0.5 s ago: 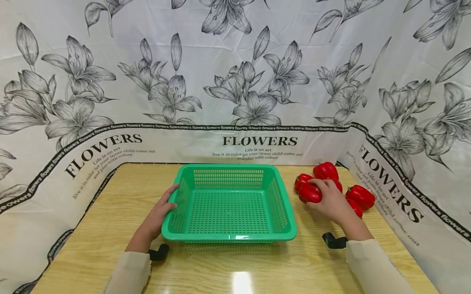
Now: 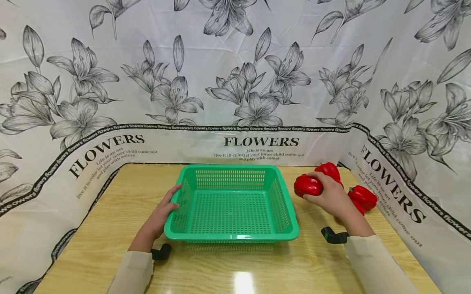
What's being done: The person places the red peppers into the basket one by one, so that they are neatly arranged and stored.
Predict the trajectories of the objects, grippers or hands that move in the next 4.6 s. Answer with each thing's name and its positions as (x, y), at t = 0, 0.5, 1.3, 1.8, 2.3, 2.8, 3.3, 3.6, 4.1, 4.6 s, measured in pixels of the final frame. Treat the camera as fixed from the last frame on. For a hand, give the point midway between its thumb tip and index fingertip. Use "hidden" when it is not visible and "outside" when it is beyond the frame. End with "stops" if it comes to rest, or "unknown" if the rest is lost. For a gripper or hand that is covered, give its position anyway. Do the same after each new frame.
red bell pepper: (308, 186) (304, 180) (279, 174) (266, 177) (256, 177) (245, 179) (235, 182) (229, 186) (221, 191) (211, 199)
right hand: (313, 185) (307, 178) (283, 172) (269, 175) (259, 175) (247, 177) (236, 181) (231, 186) (227, 190) (216, 195)

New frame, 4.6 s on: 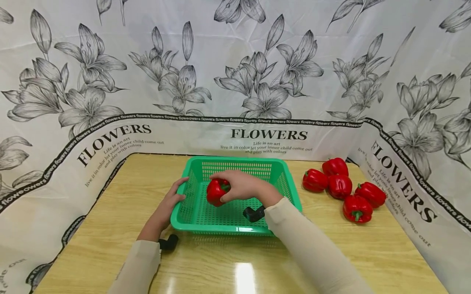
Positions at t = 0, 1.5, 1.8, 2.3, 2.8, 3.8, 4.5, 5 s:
red bell pepper: (218, 192) (209, 207) stops
right hand: (223, 188) (212, 206) (209, 208) (208, 209) (211, 205) (238, 186) (258, 168) (277, 156)

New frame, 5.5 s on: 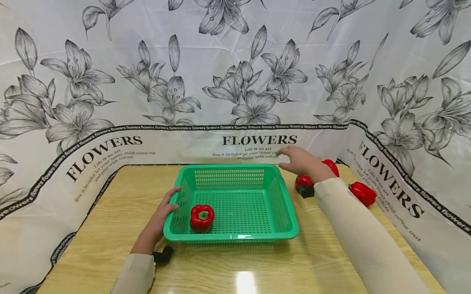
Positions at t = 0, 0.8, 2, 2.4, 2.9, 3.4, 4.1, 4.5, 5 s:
red bell pepper: (305, 183) (305, 183) (305, 183) (303, 184) (301, 183) (299, 182) (295, 177) (292, 176) (289, 170)
right hand: (284, 160) (294, 174) (302, 182) (303, 183) (303, 183) (302, 181) (298, 174) (296, 172) (292, 166)

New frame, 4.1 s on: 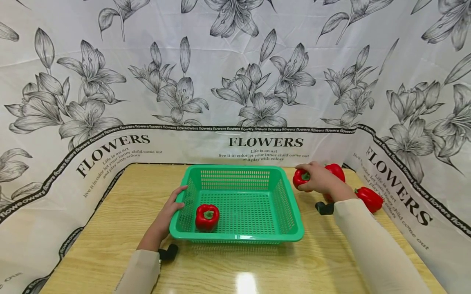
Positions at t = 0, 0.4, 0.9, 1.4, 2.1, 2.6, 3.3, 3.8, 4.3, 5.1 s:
red bell pepper: (302, 179) (300, 178) (297, 172) (289, 167) (265, 172) (253, 176) (239, 183) (232, 186) (224, 187) (216, 189)
right hand: (304, 176) (302, 175) (299, 168) (289, 165) (267, 171) (255, 175) (242, 182) (234, 184) (226, 185) (219, 187)

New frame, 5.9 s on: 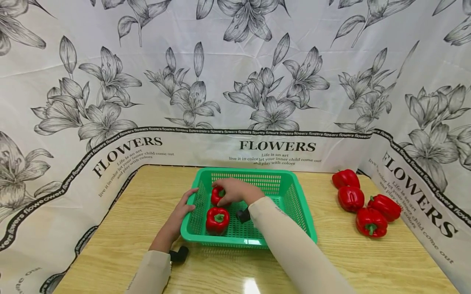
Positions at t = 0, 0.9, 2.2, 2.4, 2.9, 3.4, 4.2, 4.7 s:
right hand: (222, 194) (223, 192) (249, 182) (255, 181) (268, 176) (283, 173) (305, 173) (320, 177)

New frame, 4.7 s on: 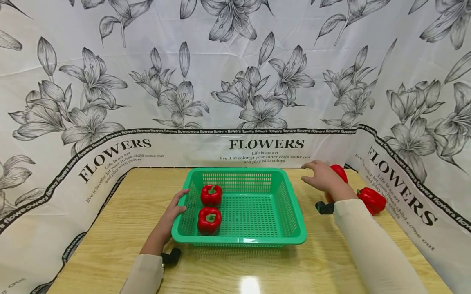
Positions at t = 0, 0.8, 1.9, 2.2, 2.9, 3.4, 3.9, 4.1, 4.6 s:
red bell pepper: (336, 195) (336, 195) (336, 195) (335, 193) (329, 193) (325, 192) (319, 188) (316, 186) (308, 180)
right hand: (308, 173) (327, 180) (336, 188) (335, 190) (329, 189) (326, 187) (320, 182) (318, 181) (311, 174)

